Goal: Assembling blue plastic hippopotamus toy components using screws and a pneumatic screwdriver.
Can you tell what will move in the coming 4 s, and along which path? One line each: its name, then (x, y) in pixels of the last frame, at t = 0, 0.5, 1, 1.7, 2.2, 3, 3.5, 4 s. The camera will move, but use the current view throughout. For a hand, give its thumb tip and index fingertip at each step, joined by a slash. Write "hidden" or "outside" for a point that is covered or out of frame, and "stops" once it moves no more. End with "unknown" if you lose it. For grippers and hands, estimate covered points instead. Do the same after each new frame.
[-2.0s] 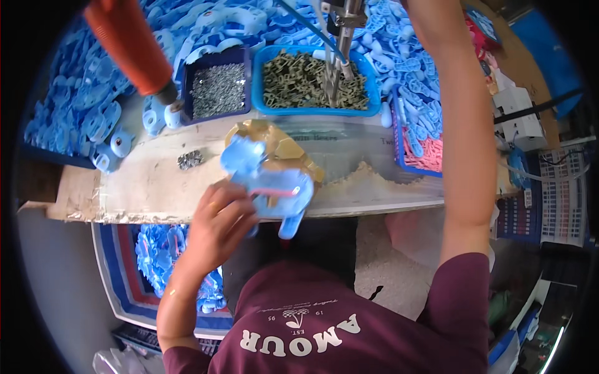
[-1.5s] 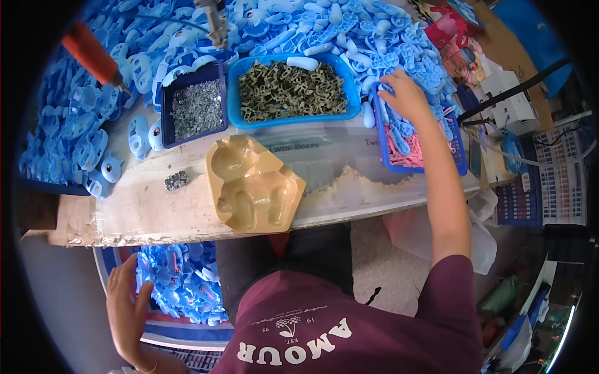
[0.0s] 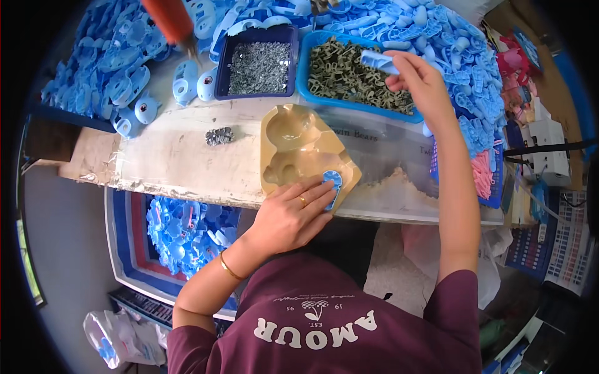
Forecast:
blue hippo leg piece: (330, 187) (325, 200) stops
blue hippo leg piece: (378, 62) (299, 189) (291, 193) stops
blue hippo body shell: hidden hidden (131, 85) (262, 141) (302, 160) (301, 152) stops
small olive plastic connector: hidden hidden hidden hidden hidden hidden (374, 76) (371, 176)
left hand: (320, 212)/(334, 191) (271, 205)/(277, 191) (130, 97)/(125, 83) (282, 211)/(291, 198) (300, 197)/(286, 152) (317, 191)/(311, 151) (319, 192)/(311, 153) (335, 186)/(342, 168)
right hand: (392, 61)/(384, 58) (296, 177)/(295, 163) (287, 179)/(287, 170) (288, 156)/(286, 140) (332, 164)/(330, 139) (362, 140)/(359, 129) (372, 78)/(375, 77) (379, 181)/(375, 173)

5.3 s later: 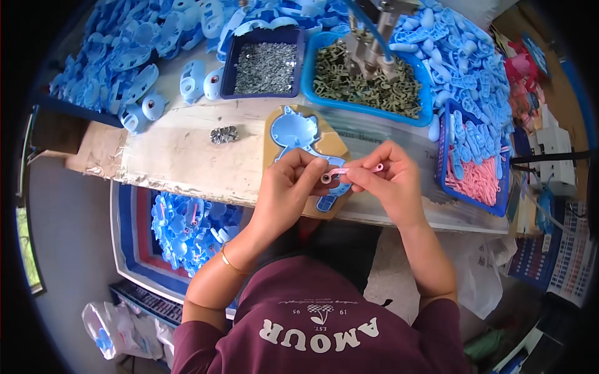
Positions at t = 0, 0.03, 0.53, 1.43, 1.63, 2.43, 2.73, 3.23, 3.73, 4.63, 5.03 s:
pink plastic link: (358, 170) (356, 170) (339, 180) (308, 170) (304, 170) (315, 170) (315, 169) (328, 173) stops
small olive plastic connector: (326, 178) (324, 177) (324, 182) (296, 169) (292, 170) hidden hidden (286, 172) (286, 172) hidden hidden
orange electric screwdriver: (154, 40) (154, 40) (154, 40) (154, 40) (154, 40) (154, 40) (154, 40) (189, 19) (228, 3) (335, 46) (371, 63)
left hand: (318, 160)/(321, 168) (318, 160)/(322, 168) (314, 160)/(321, 172) (268, 157)/(271, 149) (279, 165)/(281, 158) (296, 197)/(299, 174) (296, 195)/(298, 173) (279, 153)/(279, 134) (268, 86)/(265, 78) (311, 168)/(303, 165) (326, 180)/(320, 171)
right hand: (352, 170)/(368, 166) (352, 171)/(368, 167) (347, 186)/(352, 175) (305, 174)/(311, 168) (305, 172)/(311, 167) (332, 177)/(336, 173) (329, 177)/(338, 175) outside (222, 15)/outside (285, 98)/(282, 52) (302, 112)/(298, 70)

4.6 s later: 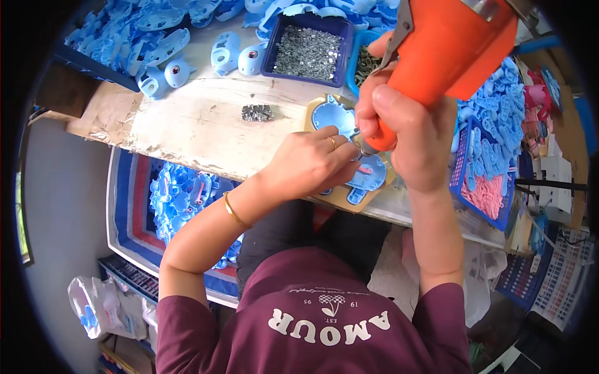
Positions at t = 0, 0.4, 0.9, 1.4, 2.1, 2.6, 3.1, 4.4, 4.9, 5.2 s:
orange electric screwdriver: (435, 61) (451, 80) (435, 102) (438, 105) (435, 102) outside stops
black pneumatic screwdriver with hoses: (439, 49) (439, 49) (439, 49) (439, 49) (439, 49) (439, 49) (440, 70) outside stops
blue hippo leg piece: hidden hidden hidden hidden hidden hidden hidden (478, 104) (385, 166) (363, 171)
left hand: (348, 161)/(342, 156) (361, 175)/(358, 165) (357, 185)/(361, 161) (359, 186)/(354, 162) (360, 185)/(356, 160) (340, 189)/(347, 167) (341, 189)/(345, 164) (168, 236)/(164, 207) (372, 185)/(384, 145) (356, 184)/(375, 161)
right hand: (377, 91)/(371, 45) (389, 108)/(385, 67) (384, 121)/(388, 102) (387, 122)/(390, 103) (384, 121)/(389, 107) unknown

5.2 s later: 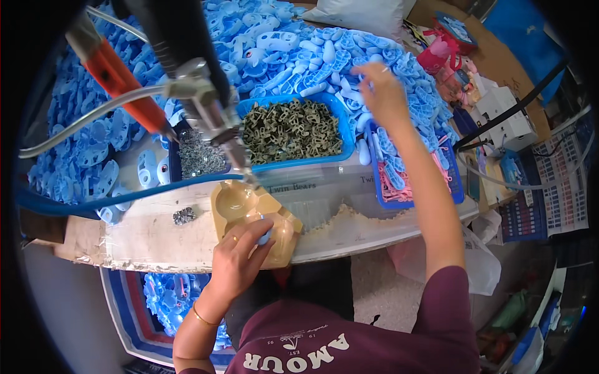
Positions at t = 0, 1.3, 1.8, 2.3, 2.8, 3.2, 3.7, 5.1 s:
orange electric screwdriver: (122, 86) (122, 86) (122, 86) (122, 86) (122, 86) (122, 86) (160, 109) (181, 47)
blue hippo leg piece: (263, 234) (250, 246) stops
blue hippo leg piece: (363, 77) (279, 253) (283, 249) (287, 244) stops
left hand: (270, 244)/(270, 221) (187, 225)/(184, 218) (195, 112)/(190, 105) (176, 111)/(169, 102) (123, 124)/(106, 112) (114, 142)/(103, 124) (81, 172)/(68, 143) (120, 89)/(97, 75)
right hand: (356, 89)/(349, 77) (264, 267)/(259, 252) (268, 251)/(266, 246) (274, 246)/(274, 241) (249, 246)/(247, 241) (202, 251)/(195, 247) (147, 233)/(140, 149) (153, 153)/(171, 80)

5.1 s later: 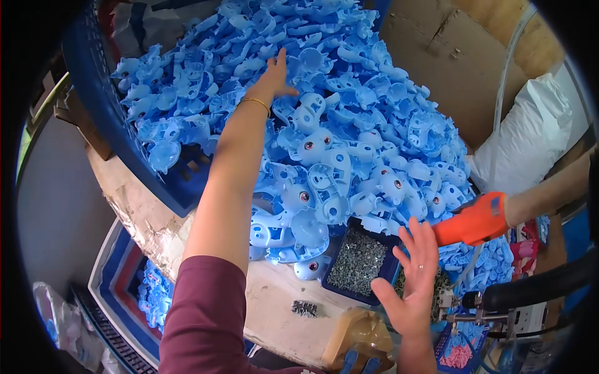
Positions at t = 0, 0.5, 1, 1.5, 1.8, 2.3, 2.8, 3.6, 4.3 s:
orange electric screwdriver: (468, 223) (477, 232) (486, 242) (490, 248) (485, 243) (475, 240) (478, 251) (477, 250) (460, 247)
handful of blue hippo shells: (304, 108) (328, 154) (325, 170) (325, 170) (325, 170) hidden hidden hidden hidden
handful of blue hippo shells: hidden hidden hidden hidden (311, 82) (350, 148) (338, 176) (338, 176) hidden
blue hippo body shell: hidden hidden hidden hidden hidden hidden hidden (262, 44) (349, 147)
left hand: (294, 90)/(283, 49) (309, 152)/(335, 141) (287, 92)/(296, 76) (290, 94)/(306, 80) (295, 90)/(299, 83) (324, 160)/(327, 142) (264, 73)/(259, 59) (256, 80)/(268, 64) (302, 163)/(322, 162)
right hand: (372, 284)/(426, 222) (388, 258)/(435, 211) (398, 273)/(437, 225) (407, 278)/(440, 231) (403, 274)/(435, 228) (399, 283)/(426, 238) (398, 291)/(424, 249) (392, 285)/(407, 248) (387, 301)/(395, 269)

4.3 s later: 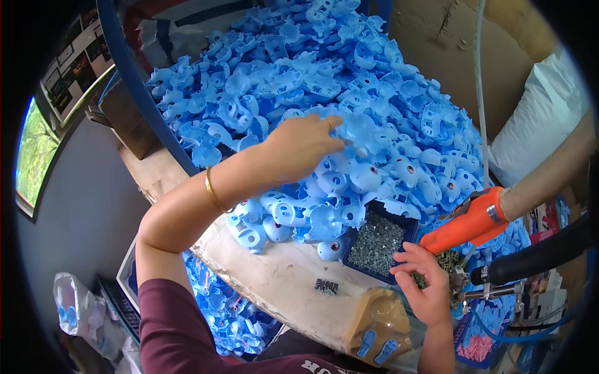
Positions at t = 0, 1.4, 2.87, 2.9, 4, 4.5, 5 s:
orange electric screwdriver: (466, 223) (424, 221) stops
blue hippo body shell: hidden hidden (205, 81) (203, 81) (263, 200) (352, 372) (393, 323)
left hand: (318, 152)/(336, 150) (321, 108)/(326, 102) (235, 91)/(210, 85) (232, 93)/(210, 85) (203, 211)/(265, 199) outside/(354, 356) (355, 355)/(361, 323)
right hand: (399, 276)/(405, 245) (368, 284)/(383, 239) (347, 288)/(352, 256) (347, 288)/(351, 257) (352, 365)/(349, 350) outside (394, 350)/(397, 344)

